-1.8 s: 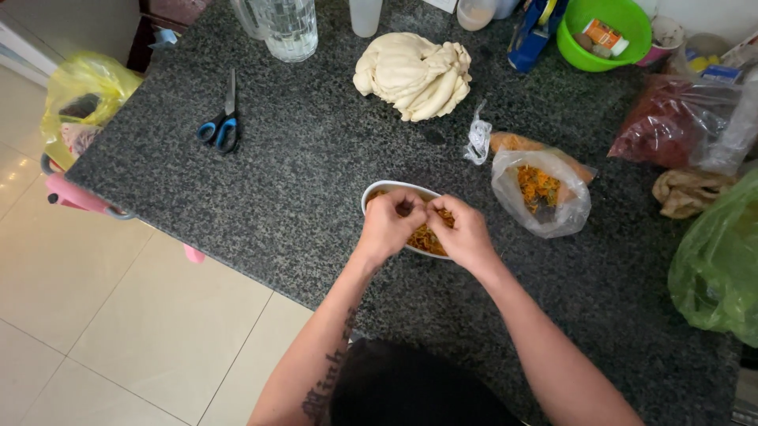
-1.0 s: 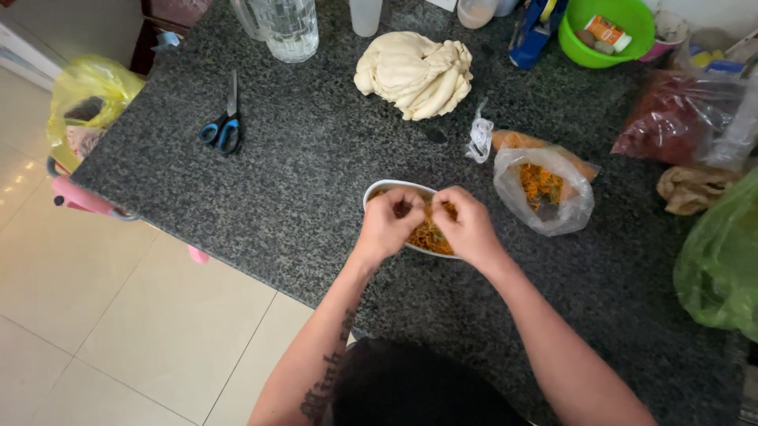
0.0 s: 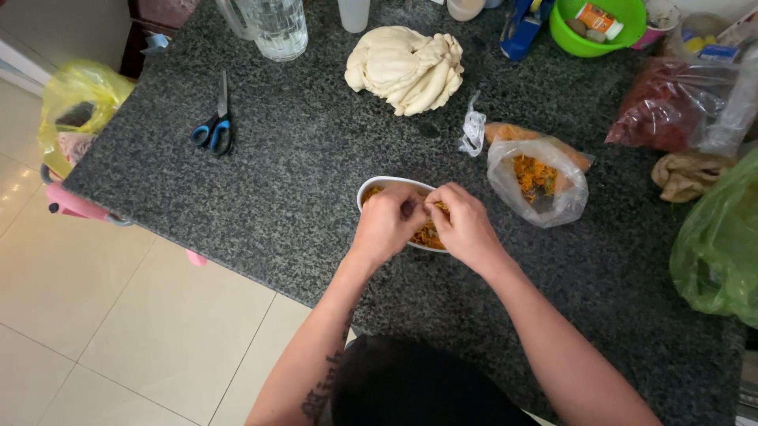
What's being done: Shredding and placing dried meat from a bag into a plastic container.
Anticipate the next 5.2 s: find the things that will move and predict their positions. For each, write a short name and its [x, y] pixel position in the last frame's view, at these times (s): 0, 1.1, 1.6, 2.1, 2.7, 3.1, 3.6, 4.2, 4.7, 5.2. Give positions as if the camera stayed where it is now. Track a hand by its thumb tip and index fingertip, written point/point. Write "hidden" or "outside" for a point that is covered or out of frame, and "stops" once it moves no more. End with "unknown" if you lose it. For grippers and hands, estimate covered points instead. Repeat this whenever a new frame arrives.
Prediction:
handful of orange shredded dried meat: [439, 209] [445, 219] [438, 216] [438, 212] [445, 206] [442, 204] [447, 205] [454, 203] [442, 211] [432, 211]
left hand: [421, 212]/[419, 211] [420, 219]/[419, 204] [424, 204]/[429, 196] [407, 192]/[411, 191] [417, 197]/[419, 201] [420, 201]/[419, 202] [422, 203]/[420, 202] [401, 199]/[404, 199] [419, 210]/[415, 204] [420, 205]/[422, 198]
right hand: [430, 209]/[429, 206] [449, 185]/[434, 193] [437, 198]/[426, 196] [428, 214]/[422, 211] [428, 202]/[425, 199] [429, 201]/[426, 201] [428, 201]/[425, 201] [438, 201]/[433, 199] [422, 209]/[424, 204] [429, 203]/[424, 209]

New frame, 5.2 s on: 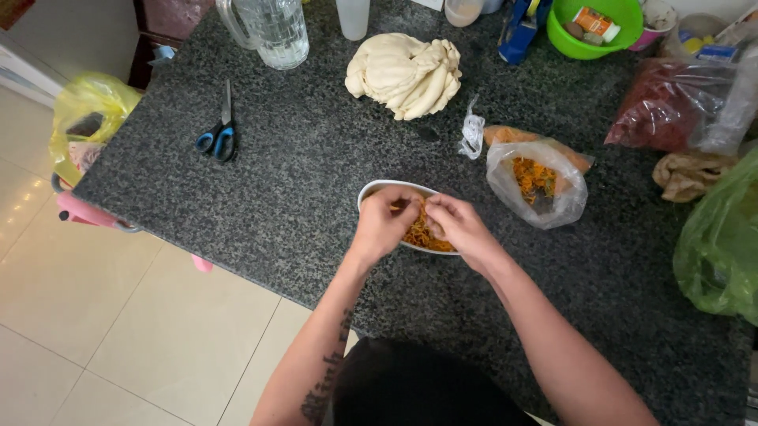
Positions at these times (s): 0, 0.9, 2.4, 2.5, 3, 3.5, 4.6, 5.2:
handful of orange shredded dried meat: [431, 214] [435, 212] [445, 212] [444, 213] [439, 213] [439, 217] [464, 209] [453, 210]
left hand: [418, 208]/[421, 201] [412, 211]/[412, 208] [421, 217]/[417, 213] [422, 217]/[417, 214] [421, 218]/[419, 215] [417, 220]/[414, 218] [392, 208]/[397, 205] [403, 202]/[402, 206]
right hand: [428, 206]/[422, 212] [416, 213]/[420, 207] [425, 216]/[427, 210] [425, 218]/[425, 211] [424, 216]/[424, 211] [425, 220]/[422, 212] [447, 207]/[446, 205] [434, 211]/[434, 208]

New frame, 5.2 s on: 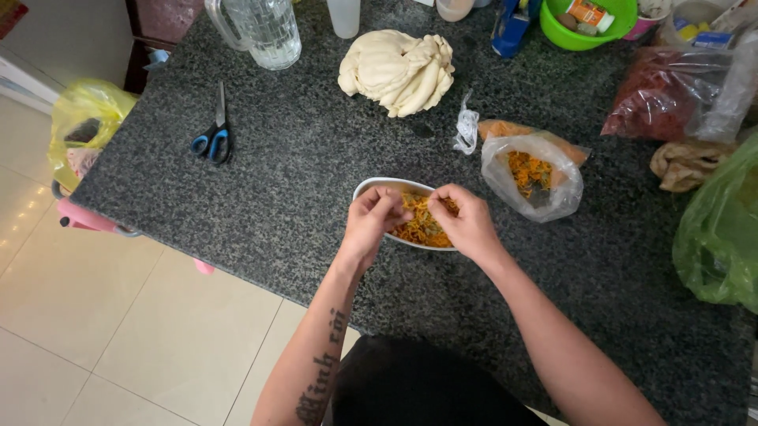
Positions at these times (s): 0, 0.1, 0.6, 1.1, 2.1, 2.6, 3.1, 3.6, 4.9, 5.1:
handful of orange shredded dried meat: [448, 205] [447, 205] [446, 208] [451, 206] [439, 205] [439, 208] [442, 209] [443, 203] [460, 233] [465, 229]
left hand: [398, 198]/[397, 202] [400, 201]/[399, 202] [409, 210]/[403, 205] [404, 202]/[405, 205] [418, 207]/[416, 206] [418, 212]/[416, 211] [418, 212]/[414, 213] [416, 207]/[413, 205] [360, 275]/[358, 272] [361, 265]/[359, 264]
right hand: [429, 206]/[429, 202] [430, 204]/[429, 203] [429, 207]/[428, 204] [434, 205]/[430, 204] [424, 202]/[418, 202] [424, 207]/[416, 207] [425, 214]/[423, 205] [424, 204]/[426, 199] [453, 214]/[444, 215] [468, 215]/[453, 212]

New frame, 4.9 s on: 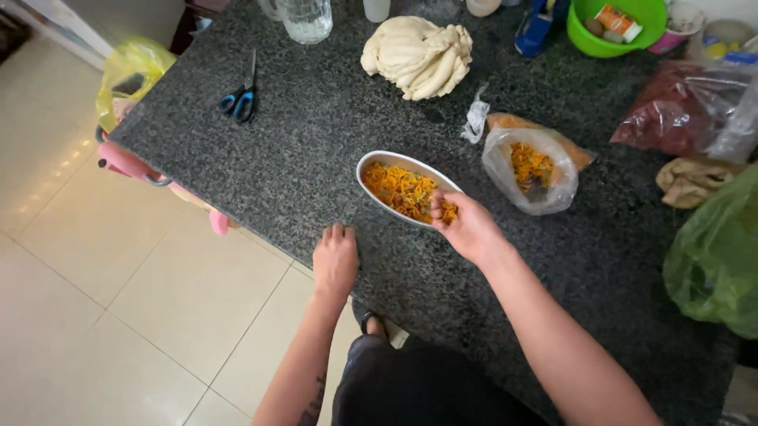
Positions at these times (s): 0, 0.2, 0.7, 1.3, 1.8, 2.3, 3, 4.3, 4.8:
handful of orange shredded dried meat: [449, 212] [455, 210] [442, 196] [425, 181] [431, 177] [446, 178] [441, 186] [446, 179] [449, 180]
left hand: [349, 240]/[348, 238] [349, 228]/[348, 228] [406, 188]/[404, 181] [393, 168]/[397, 168] [404, 171]/[402, 173] [394, 175]/[394, 174] [421, 180]/[421, 175] [420, 173]/[422, 173] [427, 180]/[423, 180]
right hand: [445, 192]/[436, 192] [460, 196]/[446, 191] [447, 184]/[438, 174] [423, 166]/[414, 167] [415, 179]/[414, 177] [430, 180]/[426, 177] [425, 187]/[430, 184] [421, 177]/[424, 174] [432, 177]/[429, 183]

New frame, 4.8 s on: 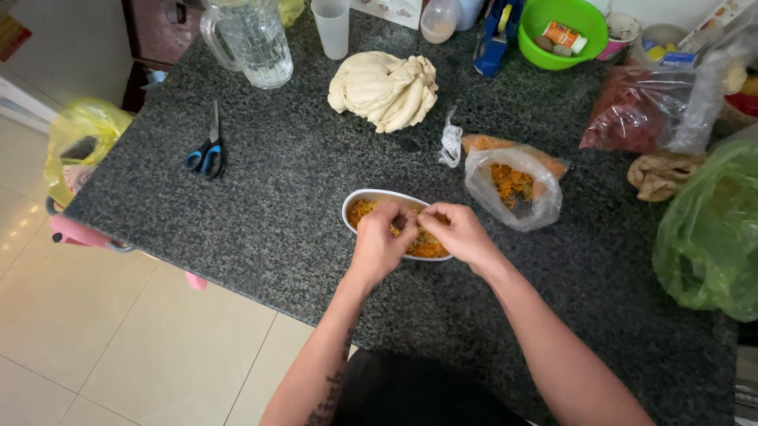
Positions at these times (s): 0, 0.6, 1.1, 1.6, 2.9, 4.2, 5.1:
left hand: [416, 223]/[412, 223] [374, 210]/[378, 210] [389, 214]/[387, 212] [420, 226]/[420, 215] [406, 220]/[399, 218] [407, 212]/[406, 212] [409, 218]/[407, 221]
right hand: [419, 217]/[417, 222] [433, 225]/[429, 223] [432, 208]/[423, 211] [420, 215]/[413, 208] [426, 214]/[415, 207] [419, 217]/[413, 221] [415, 224]/[413, 214]

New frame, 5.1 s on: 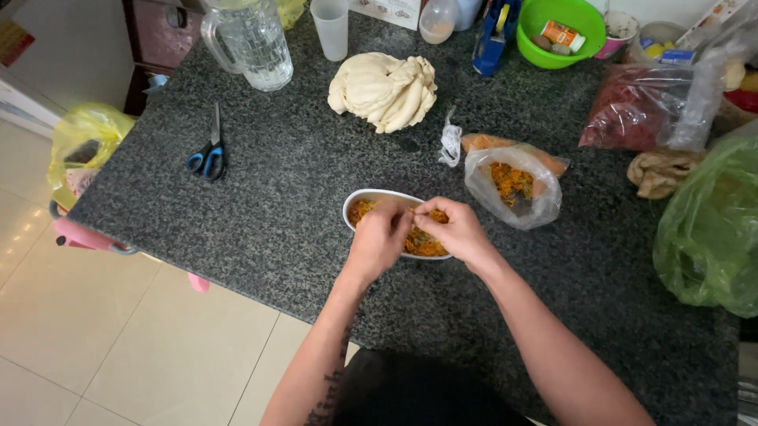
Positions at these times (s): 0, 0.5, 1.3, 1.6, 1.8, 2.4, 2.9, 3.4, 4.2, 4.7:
handful of orange shredded dried meat: [436, 215] [442, 212] [433, 214] [442, 211] [437, 213] [424, 218] [434, 213] [428, 217] [420, 219] [432, 218]
left hand: [409, 218]/[407, 220] [399, 211]/[395, 213] [411, 214]/[410, 217] [398, 211]/[400, 214] [400, 214]/[399, 216] [410, 222]/[405, 222] [404, 218]/[401, 218] [398, 214]/[397, 213] [411, 219]/[408, 220] [392, 217]/[392, 220]
right hand: [414, 224]/[413, 214] [429, 211]/[427, 209] [421, 216]/[416, 217] [427, 206]/[423, 207] [420, 214]/[416, 212] [413, 220]/[413, 217] [421, 212]/[416, 210] [414, 217]/[409, 218] [420, 212]/[410, 218] [416, 216]/[417, 222]

